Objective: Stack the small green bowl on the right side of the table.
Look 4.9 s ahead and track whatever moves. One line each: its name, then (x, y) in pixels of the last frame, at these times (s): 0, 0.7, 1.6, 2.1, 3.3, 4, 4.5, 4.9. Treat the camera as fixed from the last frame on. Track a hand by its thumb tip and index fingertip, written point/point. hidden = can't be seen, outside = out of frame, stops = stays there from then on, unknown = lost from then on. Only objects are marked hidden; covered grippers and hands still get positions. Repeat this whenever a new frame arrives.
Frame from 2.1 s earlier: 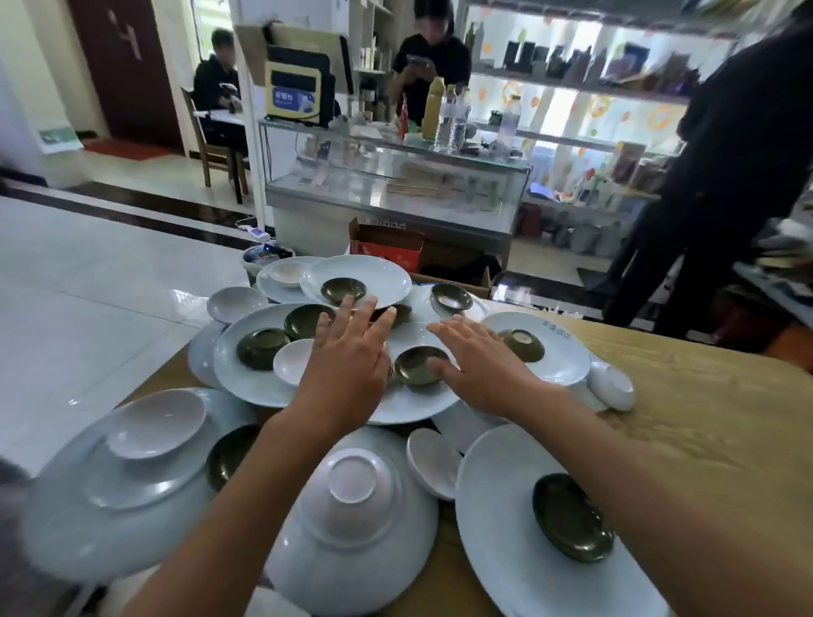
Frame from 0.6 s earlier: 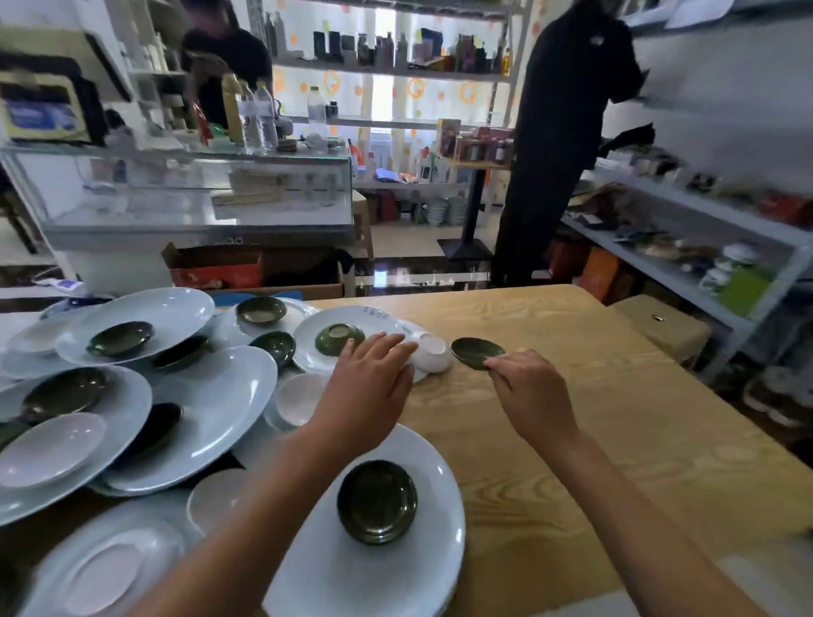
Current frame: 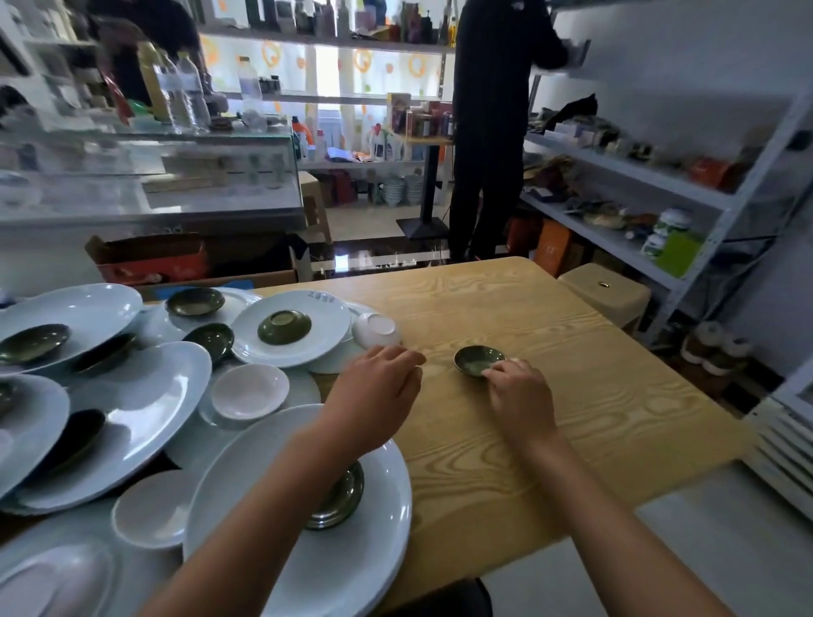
small green bowl: (335, 496) (331, 488) (332, 442) (407, 372) (477, 363) stops
small green bowl: (70, 439) (70, 439) (70, 439) (70, 439) (70, 439) (70, 439) (79, 430) (85, 427)
left hand: (420, 368)/(426, 356) (331, 503)/(344, 463) (317, 487)/(329, 480) (396, 410)/(409, 392) (395, 389)/(400, 347) (192, 394)/(192, 353) (61, 456)/(62, 444) (66, 456)/(78, 456)
right hand: (497, 395)/(484, 383) (416, 404)/(409, 379) (378, 476)/(356, 441) (429, 404)/(421, 391) (490, 395)/(487, 378) (243, 363)/(247, 326) (151, 394)/(149, 351) (149, 399)/(148, 357)

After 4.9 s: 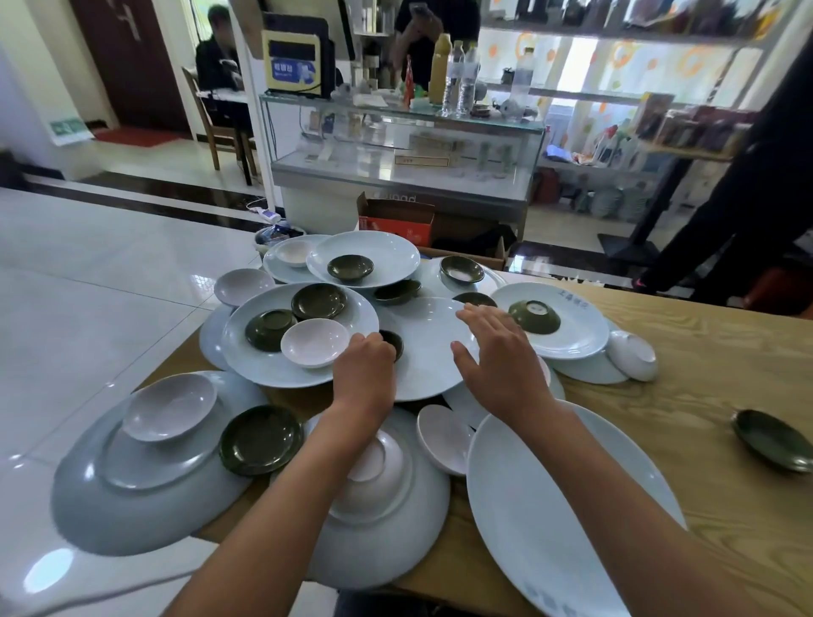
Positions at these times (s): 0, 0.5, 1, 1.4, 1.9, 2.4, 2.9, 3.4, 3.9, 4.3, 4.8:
small green bowl: (389, 345) (461, 327) (626, 342) (764, 403) (782, 436) (785, 438) (785, 438) (785, 438) (785, 438) (785, 438) hidden
small green bowl: (533, 317) (533, 317) (533, 317) (533, 317) (533, 317) (541, 317) (548, 317) (547, 320) (554, 328) (588, 324) (714, 381)
left hand: (381, 362)/(385, 365) (446, 334)/(447, 331) (613, 360)/(619, 343) (740, 422)/(755, 381) (732, 430)/(742, 398) (603, 338)/(603, 323) (563, 329)/(553, 300) (560, 342)/(552, 314) (571, 346)/(557, 307) (621, 337)/(586, 300) (759, 375)/(720, 344)
right hand: (456, 344)/(460, 309) (479, 345)/(481, 304) (648, 358)/(639, 352) (784, 437)/(779, 427) (782, 462)/(786, 449) (702, 426)/(710, 409) (654, 401)/(651, 396) (668, 405)/(663, 410) (667, 407)/(664, 415) (665, 406)/(662, 407) (786, 372)/(786, 350)

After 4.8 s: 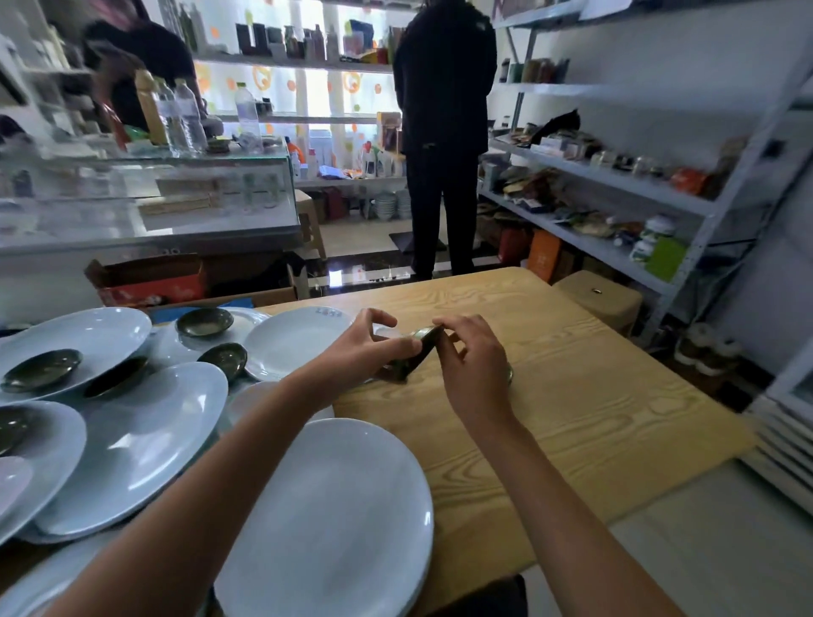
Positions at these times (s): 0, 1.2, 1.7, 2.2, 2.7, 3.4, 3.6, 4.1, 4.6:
small green bowl: (417, 351) (485, 366) (491, 366) (491, 366) (491, 366) (491, 366) (491, 366) hidden hidden
small green bowl: (224, 360) (224, 360) (224, 360) hidden hidden (415, 343) (445, 344) (491, 366) (491, 364)
left hand: (420, 341)/(401, 323) (426, 394)/(423, 336) (352, 360)/(337, 351) (261, 356)/(246, 356) (265, 348)/(260, 336) (388, 374)/(402, 361) (424, 376)/(444, 348) (439, 400)/(450, 355) (368, 383)/(370, 340)
right hand: (440, 330)/(437, 313) (492, 369)/(506, 369) (396, 389)/(388, 389) (385, 393)/(383, 395) (389, 394)/(389, 398) (425, 362)/(415, 351) (458, 364)/(451, 356) (501, 388)/(495, 379) (409, 384)/(404, 380)

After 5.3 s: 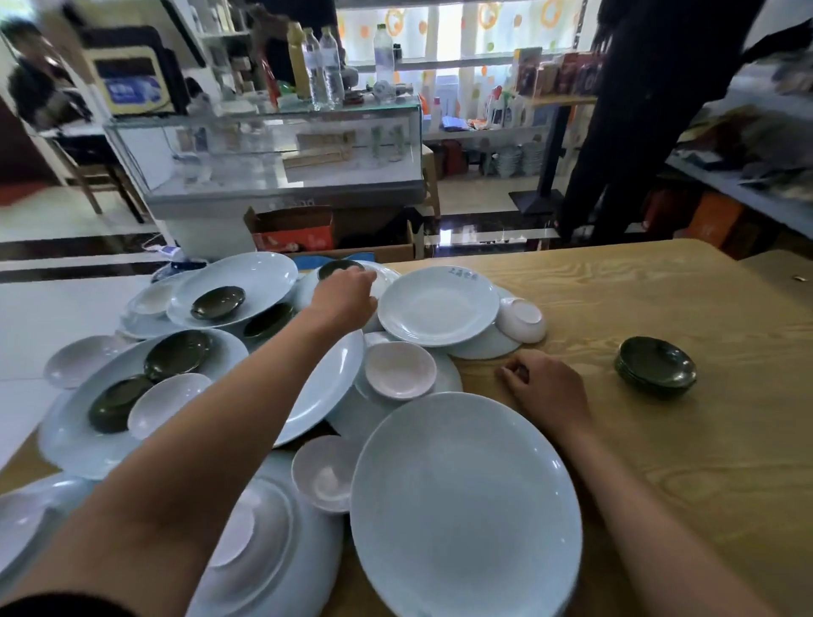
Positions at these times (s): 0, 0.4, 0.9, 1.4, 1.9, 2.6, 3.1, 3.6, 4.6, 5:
small green bowl: (338, 268) (344, 269) (373, 263) (524, 331) (632, 356) (675, 365) (654, 371) stops
small green bowl: (268, 321) (268, 321) (268, 321) (268, 321) (268, 321) (268, 321) (268, 321) (268, 321) (325, 309) (457, 310)
left hand: (374, 294)/(375, 272) (352, 286)/(359, 274) (358, 266)/(368, 265) (505, 339)/(512, 334) (620, 373)/(633, 358) (637, 397)/(650, 368) (506, 365)/(511, 335) (250, 340)/(255, 320) (302, 313)/(311, 302) (434, 332)/(439, 303)
right hand: (504, 368)/(514, 377) (502, 366)/(516, 374) (506, 364)/(517, 372) (581, 344)/(595, 305) (635, 375)/(628, 362) (662, 399)/(677, 368) (519, 374)/(512, 355) (306, 361)/(294, 341) (338, 342)/(335, 322) (469, 321)/(478, 285)

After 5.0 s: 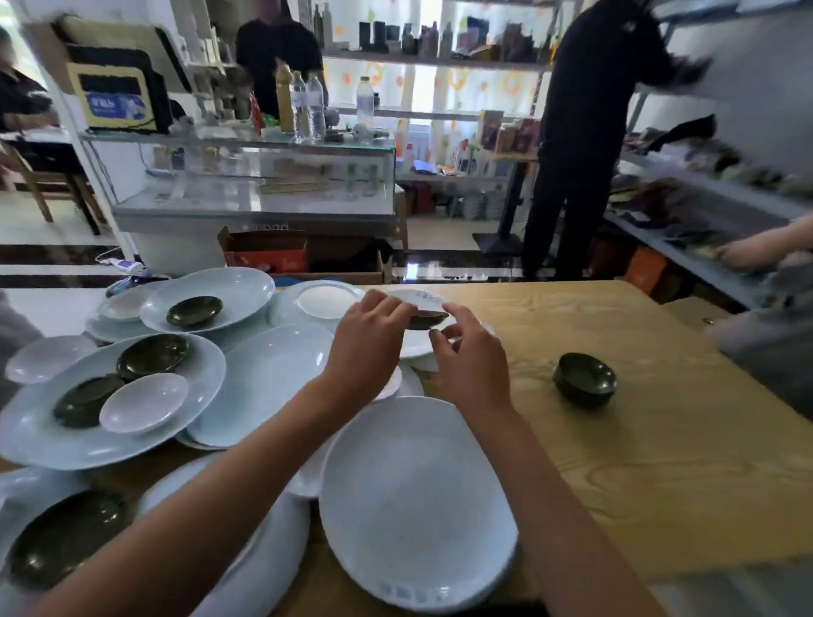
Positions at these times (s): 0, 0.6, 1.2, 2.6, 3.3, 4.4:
small green bowl: (426, 319) (585, 355) (597, 376) hidden hidden (612, 379)
small green bowl: (152, 356) (152, 356) (152, 356) (154, 350) (201, 318) (543, 345)
left hand: (405, 338)/(410, 313) (556, 363)/(567, 341) (564, 392)/(572, 368) (197, 367)/(193, 366) (192, 339)/(210, 332) (490, 381)/(517, 357)
right hand: (436, 329)/(444, 299) (589, 370)/(586, 360) (606, 395)/(612, 369) (226, 377)/(224, 343) (244, 359)/(246, 327) (548, 362)/(545, 353)

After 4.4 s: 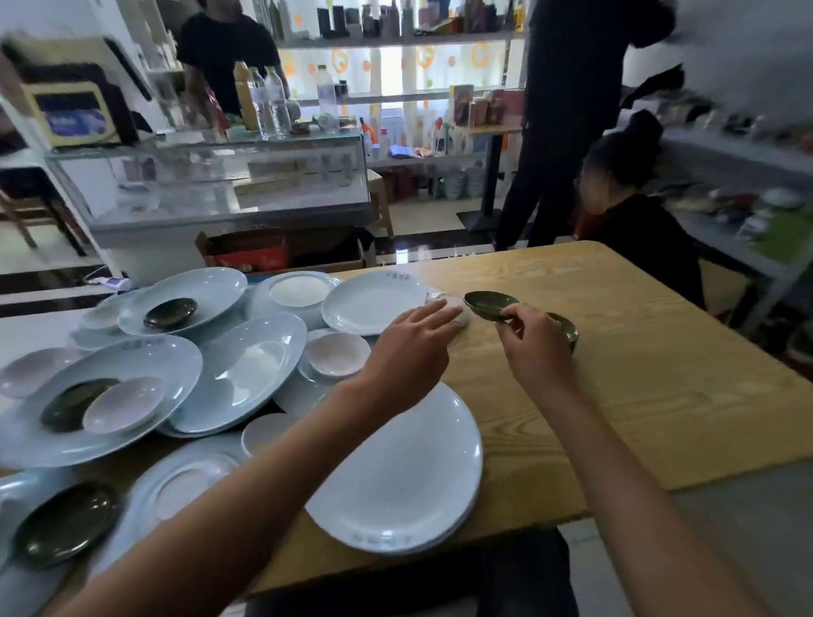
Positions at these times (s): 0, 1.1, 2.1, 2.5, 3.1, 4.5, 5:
small green bowl: (492, 305) (546, 328) (546, 328) (546, 328) (546, 328) (546, 328) hidden
small green bowl: (76, 403) (76, 403) (97, 390) (114, 395) (99, 379) (380, 312) (545, 322)
left hand: (442, 344)/(466, 318) (390, 360)/(394, 311) (66, 420)/(82, 359) (82, 435)/(120, 371) (76, 387)/(88, 385) (330, 308)/(351, 324) (491, 340)/(488, 317)
right hand: (500, 321)/(499, 314) (422, 335)/(424, 298) (142, 390)/(130, 350) (121, 403)/(111, 361) (119, 409)/(111, 369) (390, 335)/(388, 319) (549, 340)/(552, 331)

